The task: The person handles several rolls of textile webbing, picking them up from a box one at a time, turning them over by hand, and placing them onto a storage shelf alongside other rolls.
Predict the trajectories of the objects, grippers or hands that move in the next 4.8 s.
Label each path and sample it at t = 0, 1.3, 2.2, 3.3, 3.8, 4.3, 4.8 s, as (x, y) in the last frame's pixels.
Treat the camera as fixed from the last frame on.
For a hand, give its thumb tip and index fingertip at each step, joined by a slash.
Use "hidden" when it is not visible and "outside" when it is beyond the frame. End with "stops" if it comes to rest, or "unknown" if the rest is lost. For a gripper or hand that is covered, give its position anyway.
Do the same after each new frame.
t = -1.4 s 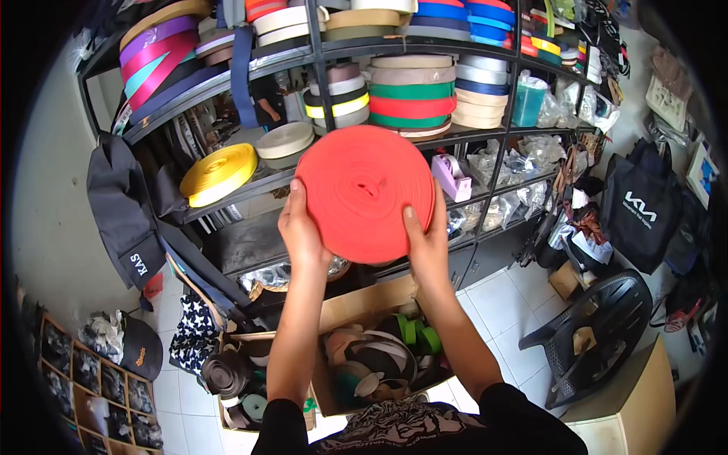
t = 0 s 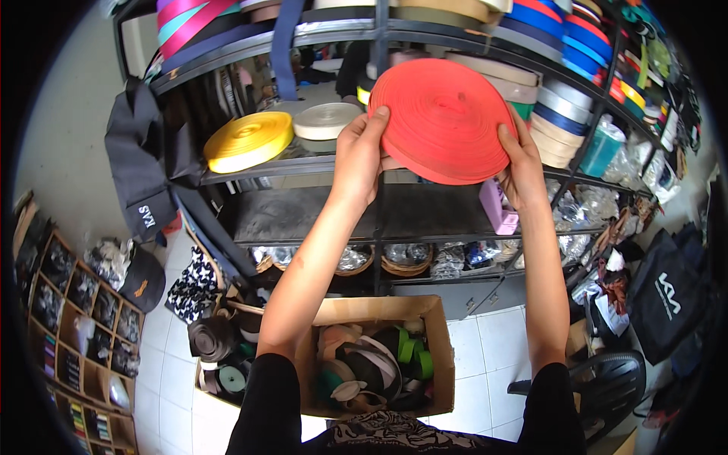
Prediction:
red webbing roll: (445, 118) (229, 138) (236, 136) stops
dark green webbing roll: hidden hidden hidden (368, 362) (365, 370) (349, 334) (316, 296)
left hand: (379, 110)/(398, 115) (223, 162)/(221, 143) (238, 187)/(230, 154) (322, 376)/(320, 368) (323, 377)/(321, 368) (337, 333)/(331, 298) (274, 287)/(275, 259)
right hand: (506, 124)/(500, 106) (247, 131)/(263, 132) (299, 189)/(293, 189) (364, 380)/(386, 371) (359, 390)/(373, 381) (363, 342)/(370, 322) (330, 293)/(333, 249)

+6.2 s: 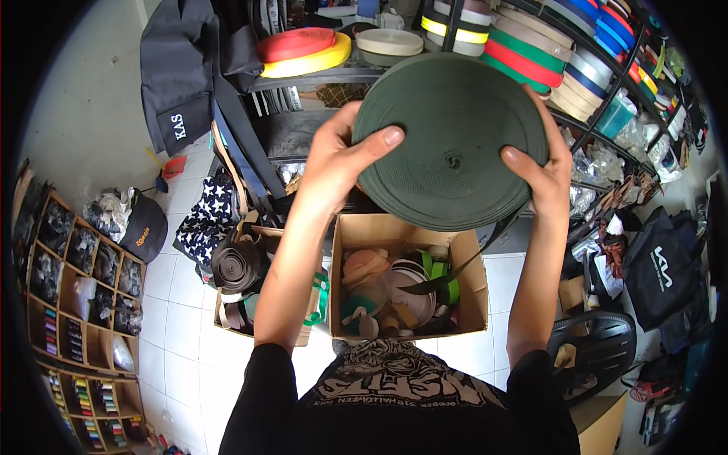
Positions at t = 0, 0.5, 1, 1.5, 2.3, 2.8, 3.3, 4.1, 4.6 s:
dark green webbing roll: (450, 143) (427, 156) (403, 98) (396, 123) (410, 105) (393, 111) (373, 29) (379, 36) (377, 34)
left hand: (399, 133)/(391, 108) (370, 111)/(379, 111) (318, 133)/(337, 108) (321, 132)/(351, 116) (328, 129)/(346, 113) (322, 124)/(336, 114) (337, 34)/(344, 33) (352, 36)/(351, 32) (350, 34)/(341, 31)
right hand: (505, 150)/(522, 90) (473, 143)/(480, 89) (455, 130)/(503, 95) (439, 150)/(475, 121) (461, 134)/(491, 107) (434, 129)/(453, 118) (404, 19)/(404, 24) (406, 21)/(404, 28) (396, 27)/(422, 30)

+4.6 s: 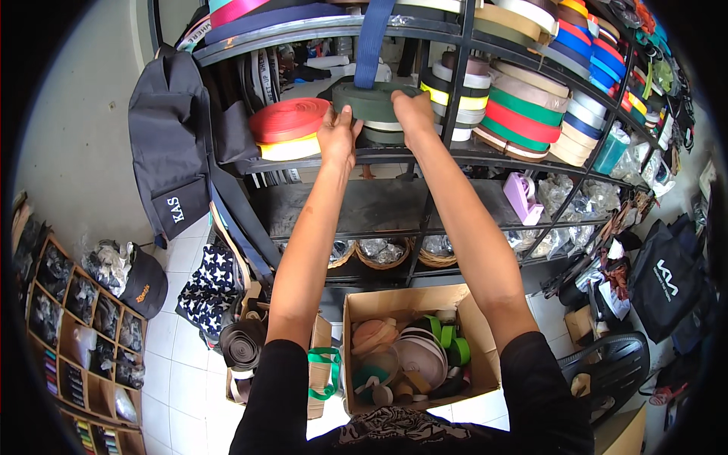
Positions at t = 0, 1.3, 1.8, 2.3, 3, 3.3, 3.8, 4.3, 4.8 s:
dark green webbing roll: (375, 104) hidden hidden hidden hidden hidden hidden hidden (380, 144)
large white webbing roll: (420, 358) (420, 358) (418, 357) (424, 346) (460, 330) (464, 341) (397, 315) (325, 361) (330, 380)
left hand: (348, 107)/(338, 102) (390, 375)/(387, 369) (369, 372)/(366, 365) (394, 346)/(389, 330) (433, 314)/(432, 285) (427, 327)/(423, 302) (351, 290)/(345, 261) (293, 319)/(284, 293) (320, 339)/(307, 309)
right hand: (396, 96)/(421, 96) (431, 354)/(446, 340) (425, 360)/(439, 352) (429, 348)/(436, 339) (472, 311)/(473, 290) (472, 311)/(469, 286) (461, 316)/(459, 288) (542, 225)/(535, 206) (496, 277)/(486, 196)

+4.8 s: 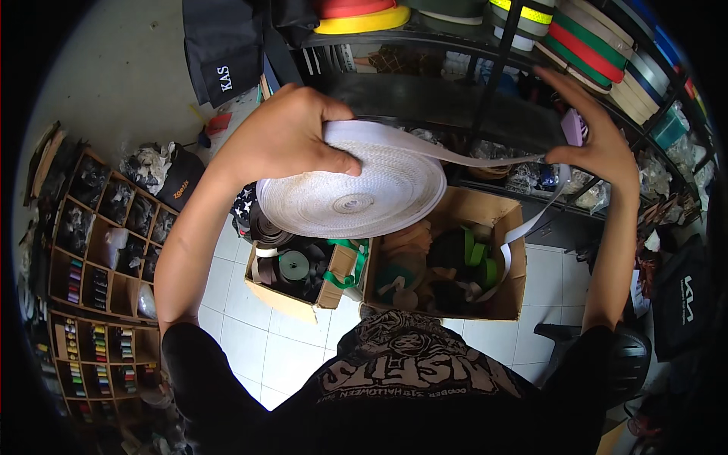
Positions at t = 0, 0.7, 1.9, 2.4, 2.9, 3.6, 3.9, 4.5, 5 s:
large white webbing roll: (351, 182) (405, 176) (470, 144) (494, 113) (453, 94) (358, 164) (354, 124) (423, 88) (453, 131)
left hand: (351, 168)/(344, 138) (377, 168)/(375, 120) (404, 99)/(402, 90) (404, 108)/(411, 99) (375, 81)/(371, 61) (350, 155)/(336, 137) (300, 111)/(292, 84) (311, 69)/(319, 61) (362, 81)/(365, 73)
right hand: (546, 159)/(542, 69) (462, 127)/(450, 94) (556, 110)/(558, 70) (591, 91)/(598, 69) (585, 108)/(573, 84) (635, 84)/(624, 68) (587, 132)/(582, 107) (542, 147)/(549, 113) (558, 139)/(567, 114)

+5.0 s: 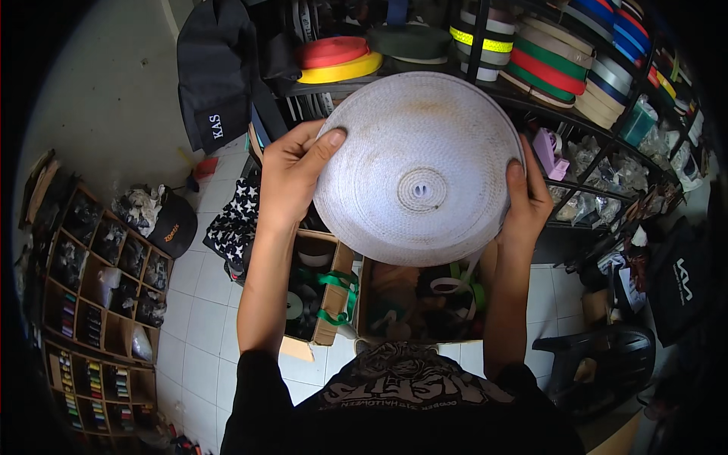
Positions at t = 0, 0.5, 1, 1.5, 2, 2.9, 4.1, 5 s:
large white webbing roll: (419, 171) (405, 217) (393, 224) (395, 232) (375, 159) (343, 136) (398, 186) (399, 212)
left hand: (340, 135)/(342, 127) (382, 148)/(379, 148) (403, 169)/(398, 154) (391, 180)/(387, 172) (280, 100)/(290, 93) (222, 123)/(240, 110) (318, 146)/(323, 145) (407, 158)/(400, 150)
right hand: (513, 162)/(521, 138) (459, 173)/(457, 140) (416, 177)/(410, 146) (404, 189)/(396, 158) (461, 144)/(470, 102) (448, 119)/(455, 107) (463, 141)/(465, 128) (425, 165)/(427, 125)

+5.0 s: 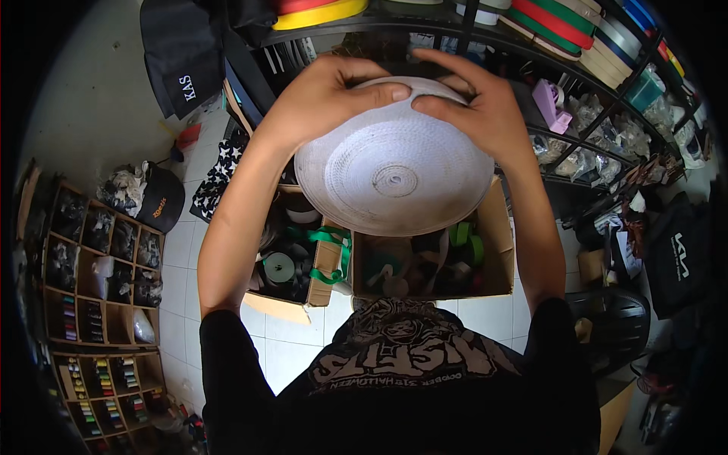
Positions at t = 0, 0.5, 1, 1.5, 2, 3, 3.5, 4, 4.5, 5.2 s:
large white webbing roll: (394, 159) (396, 162) (329, 47) (351, 16) (392, 66) (407, 138) (393, 38) outside (382, 29) (390, 58)
left hand: (402, 96)/(393, 89) (392, 108)/(384, 109) (155, 10)/(186, 3) (208, 56)/(242, 30) (254, 57)/(286, 50) (418, 89)/(407, 79) outside (249, 28)/(284, 5) (273, 29)/(293, 24) (307, 80)/(322, 71)
right hand: (423, 104)/(424, 60) (406, 112)/(398, 54) (478, 40)/(494, 3) (454, 56)/(476, 35) (472, 84)/(478, 56) (452, 128)/(449, 99) (489, 39)/outside (461, 36)/(493, 27) (470, 64)/(486, 29) (504, 87)/(487, 78)

